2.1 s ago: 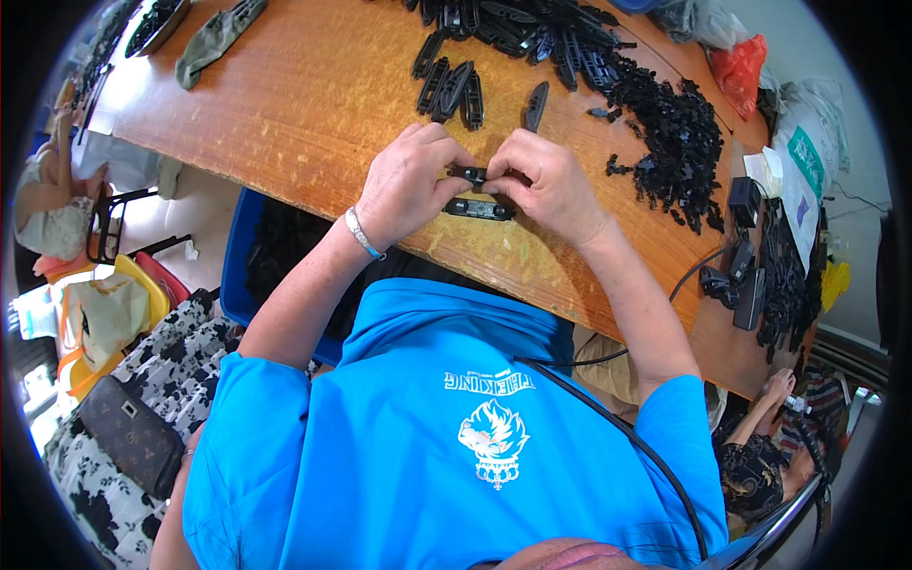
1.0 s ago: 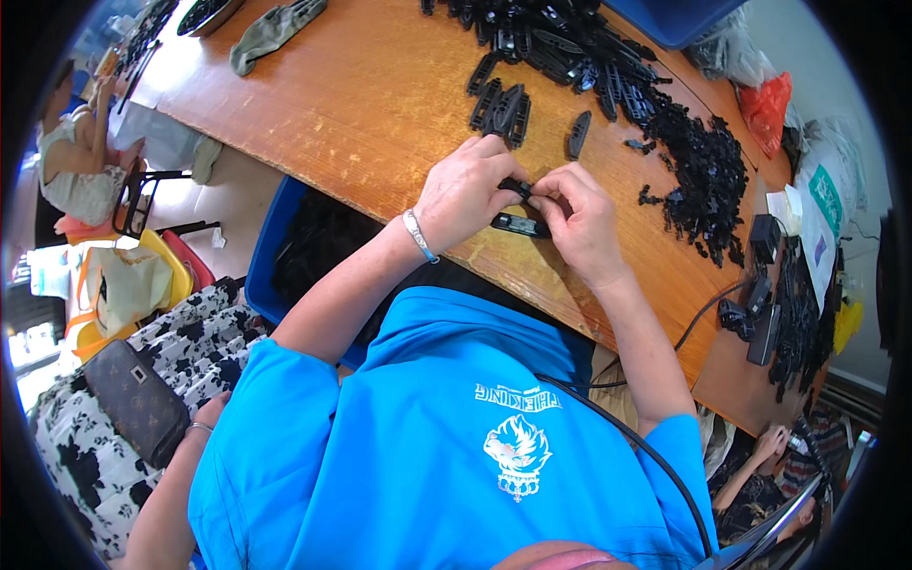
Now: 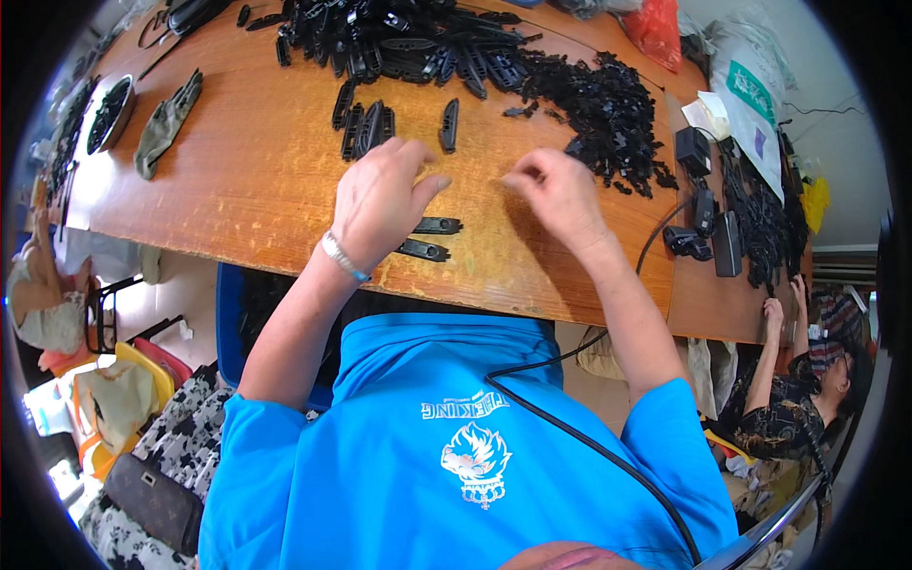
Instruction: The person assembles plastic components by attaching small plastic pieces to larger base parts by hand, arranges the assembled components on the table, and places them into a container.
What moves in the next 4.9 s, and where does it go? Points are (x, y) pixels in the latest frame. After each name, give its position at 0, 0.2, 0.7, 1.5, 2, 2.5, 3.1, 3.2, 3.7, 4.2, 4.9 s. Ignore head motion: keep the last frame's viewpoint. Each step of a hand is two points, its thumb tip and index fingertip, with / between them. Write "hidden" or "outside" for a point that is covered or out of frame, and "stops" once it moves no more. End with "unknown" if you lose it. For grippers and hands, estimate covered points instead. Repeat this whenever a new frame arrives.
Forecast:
black oblong plastic base: (449, 125) (452, 116) (455, 152) (458, 180) (441, 181) (439, 184) (441, 197) stops
black oblong plastic base: (369, 128) (369, 128) (369, 128) (369, 128) (369, 128) (369, 128) (369, 128) (369, 128) (374, 111) (419, 148) (423, 143)
small black plastic clip: hidden (537, 151) (498, 163) (476, 145) (454, 181) (454, 186) hidden hidden hidden hidden hidden
small black plastic clip: hidden hidden hidden hidden (553, 173) (553, 173) (553, 173) (551, 174) (537, 175) (455, 162) (441, 139)
left hand: (438, 177)/(424, 164) (456, 131)/(430, 124) (445, 163)/(439, 138) (455, 177)/(455, 159) (432, 187)/(432, 169) (435, 188)/(431, 176) (432, 185)/(422, 181) (417, 173)/(405, 165) (383, 144)/(381, 133) (397, 138)/(399, 135) (421, 161)/(401, 150)
right hand: (504, 178)/(519, 177) (538, 153)/(552, 153) (503, 169)/(513, 162) (480, 159)/(486, 150) (458, 195)/(463, 184) (462, 186)/(465, 179) (451, 201)/(465, 192) (476, 188)/(490, 181) (543, 178)/(541, 167) (459, 177)/(475, 168) (446, 155)/(455, 147)

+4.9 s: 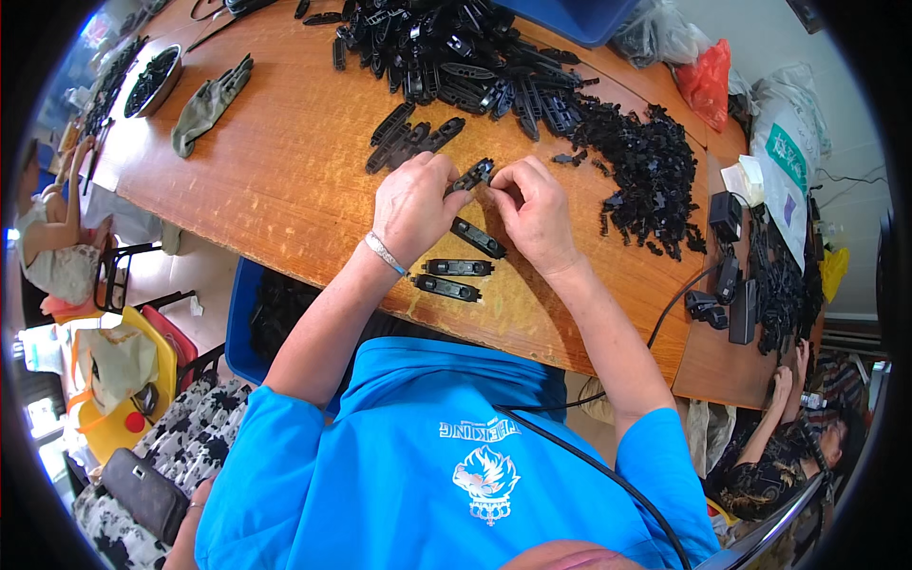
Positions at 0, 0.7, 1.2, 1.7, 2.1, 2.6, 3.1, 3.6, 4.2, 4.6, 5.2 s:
black oblong plastic base: (469, 178) (492, 197) (482, 201) (501, 221) (498, 237) stops
black oblong plastic base: (442, 135) (442, 135) (442, 135) (442, 135) (449, 143) (485, 181) (481, 185) (499, 210) (498, 222) stops
black oblong plastic base: hidden hidden hidden hidden hidden hidden hidden hidden (537, 143) (530, 169) (509, 167)
small black plastic clip: (489, 180) (500, 188) (491, 203) hidden hidden hidden hidden hidden hidden hidden hidden
small black plastic clip: hidden hidden hidden (561, 158) (553, 161) (498, 178) (493, 187) hidden hidden hidden hidden
small black plastic clip: hidden hidden hidden hidden hidden hidden hidden hidden (566, 160) (552, 174) (517, 169)
left hand: (463, 193)/(444, 179) (473, 181)/(481, 166) (473, 197)/(473, 182) (476, 197)/(465, 189) (431, 156)/(424, 139) (470, 186)/(470, 166) (473, 185)/(468, 170) (478, 190)/(468, 187) (523, 134)/(532, 126) (510, 165)/(509, 152) (495, 169)/(497, 154)
right hand: (489, 192)/(499, 186) (500, 198)/(509, 190) (496, 209)/(504, 202) (487, 216)/(506, 211) (557, 163)/(559, 154) (500, 186)/(503, 172) (495, 189)/(499, 176) (493, 206)/(510, 204) (571, 163)/(574, 156) (551, 183)/(564, 178) (520, 173)/(528, 167)

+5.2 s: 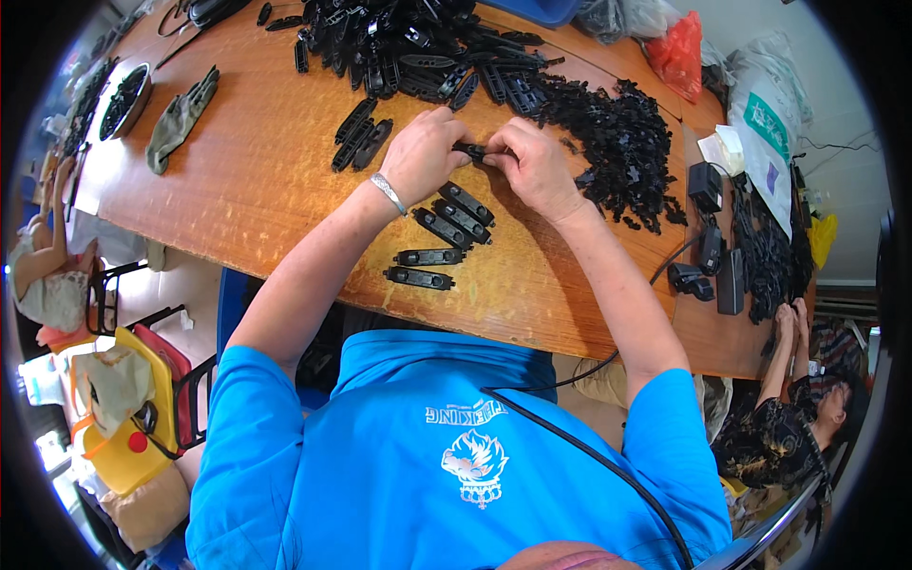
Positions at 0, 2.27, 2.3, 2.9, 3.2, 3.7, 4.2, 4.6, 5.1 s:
black oblong plastic base: (473, 151) (471, 191) stops
black oblong plastic base: (372, 144) (444, 144) (450, 145) (457, 146) (454, 142) (464, 157) (449, 153) (451, 159) (454, 160)
small black plastic clip: hidden hidden hidden (482, 153) (477, 149) (494, 154) (465, 159) (463, 162) hidden
left hand: (462, 154)/(463, 140) (419, 157)/(425, 142) (431, 160)/(437, 144) (435, 154)/(431, 139) (440, 156)/(432, 144) (449, 143)/(467, 135) (449, 162)/(447, 145) (444, 165)/(444, 149) (447, 162)/(440, 150)
right hand: (486, 156)/(494, 149) (486, 167)/(488, 158) (483, 167)/(485, 157) (495, 159)/(496, 155) (491, 157)/(492, 149) (499, 160)/(507, 153) (472, 164)/(476, 157) stops

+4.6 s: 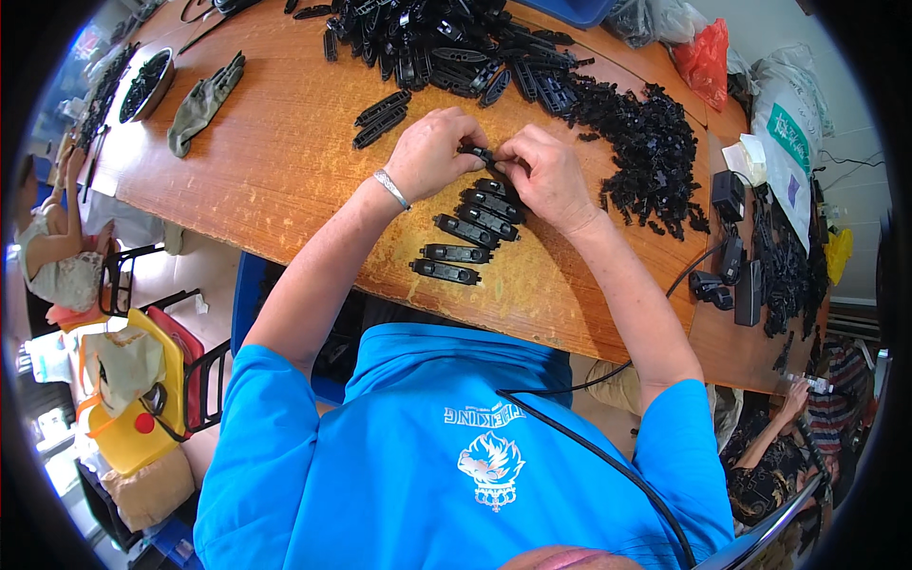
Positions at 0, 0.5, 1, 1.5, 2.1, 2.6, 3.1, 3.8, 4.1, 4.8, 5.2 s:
black oblong plastic base: (482, 154) (485, 155) (497, 160) (428, 192) hidden hidden hidden hidden hidden hidden hidden
black oblong plastic base: (380, 127) (380, 127) (380, 127) (380, 127) (380, 127) (380, 127) (411, 126) (448, 182) (442, 168) (427, 163) (424, 172)
small black plastic clip: hidden hidden hidden hidden hidden hidden hidden (554, 195) (528, 177) (457, 169) hidden
left hand: (474, 160)/(474, 144) (477, 157)/(469, 145) (481, 143)/(471, 139) (443, 283)/(431, 207) (265, 319)/(256, 311) (354, 153)/(348, 127) (414, 134)/(422, 108) (442, 177)/(438, 176) (442, 158)/(435, 156) (421, 182)/(415, 163) (411, 195)/(412, 173)
right hand: (500, 163)/(500, 158) (502, 157)/(501, 152) (494, 151)/(516, 145) (442, 212)/(444, 179) (545, 546)/(527, 550) outside (607, 238)/(614, 221) (561, 196)/(565, 192) (538, 186)/(542, 184) (466, 176)/(468, 171) (444, 183)/(441, 178)

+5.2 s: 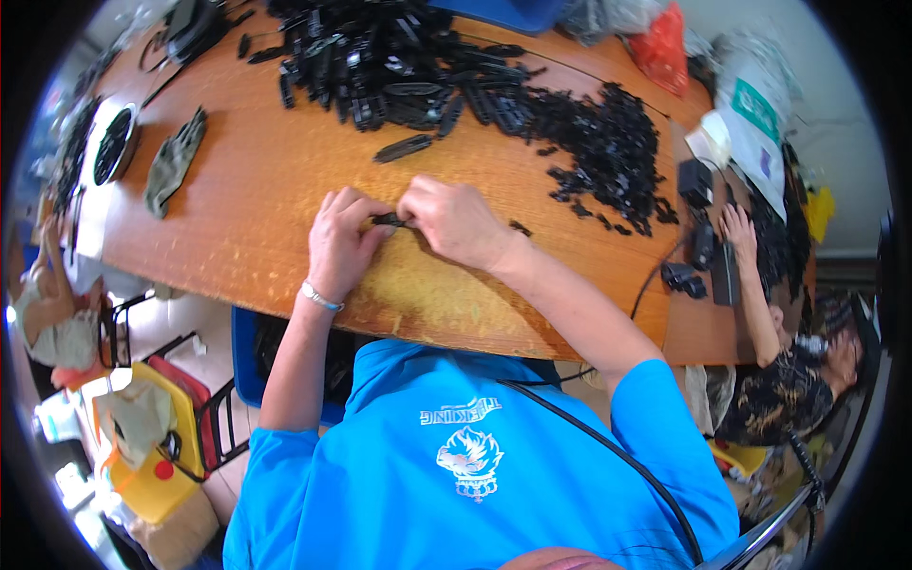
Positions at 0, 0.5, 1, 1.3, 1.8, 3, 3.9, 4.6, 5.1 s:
black oblong plastic base: (390, 219) (398, 230) (414, 253) stops
black oblong plastic base: (403, 148) (403, 148) (403, 148) (412, 150) (418, 180) (424, 190) (419, 205) (430, 239) (430, 239)
small black plastic clip: (520, 228) (520, 228) (516, 231) (513, 233) (450, 204) (444, 183) (436, 207) hidden hidden
left hand: (384, 231)/(382, 210) (381, 224)/(375, 218) (400, 203)/(393, 189) (400, 163)/(403, 144) (401, 167)/(401, 160) (423, 216)/(410, 211) (423, 207)/(419, 193) (420, 198)/(413, 187) (439, 131)/(434, 115)
right hand: (413, 217)/(409, 212) (402, 226)/(411, 219) (487, 236)/(500, 226) (517, 236)/(525, 227) (456, 214)/(468, 206) (451, 191)/(458, 188) (441, 211)/(446, 204) (532, 192)/(537, 191) (546, 197)/(549, 197)

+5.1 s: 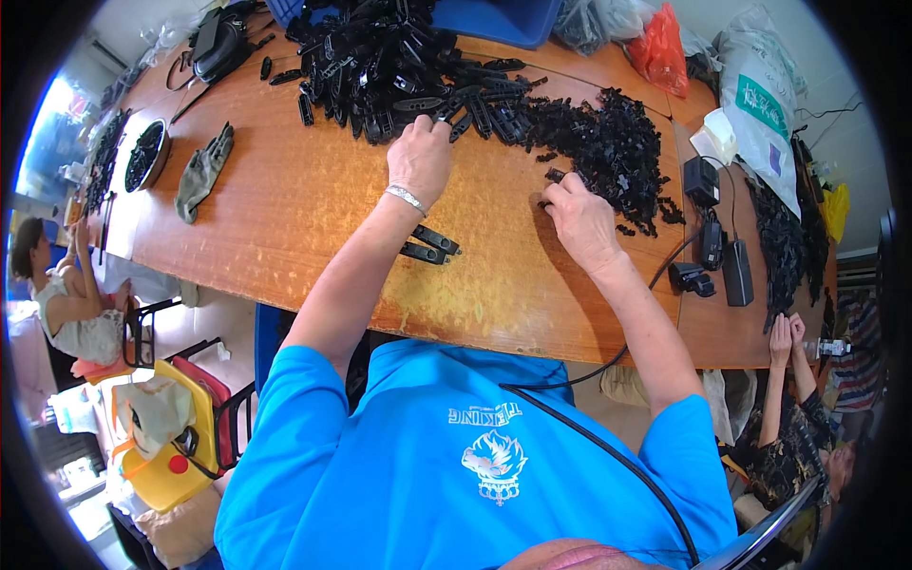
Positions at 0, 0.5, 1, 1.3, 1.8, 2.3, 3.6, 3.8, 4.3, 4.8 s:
black oblong plastic base: (445, 114) (443, 172) (444, 200) (432, 200) (425, 198) (448, 203) (447, 234) stops
black oblong plastic base: hidden hidden hidden hidden hidden hidden (455, 180) (447, 176) (449, 188) (437, 193)
small black plastic clip: (544, 202) (519, 209) (501, 202) (455, 197) hidden hidden hidden hidden hidden hidden
small black plastic clip: hidden hidden hidden hidden hidden hidden (497, 190) (492, 190) (462, 191) hidden
left hand: (447, 145)/(442, 129) (430, 176)/(430, 162) (427, 201)/(436, 184) (423, 202)/(422, 189) (426, 202)/(424, 190) (437, 193)/(422, 193) (445, 179)/(439, 167) (446, 191)/(435, 174) (441, 190)/(446, 173) (438, 203)/(437, 190)
right hand: (550, 203)/(553, 203) (528, 213)/(523, 208) (501, 206)/(508, 195) (457, 210)/(471, 200) (439, 206)/(450, 198) (452, 196)/(469, 193) (493, 202)/(505, 189) (493, 199)/(505, 192) (464, 196)/(471, 190) (450, 206)/(459, 200)

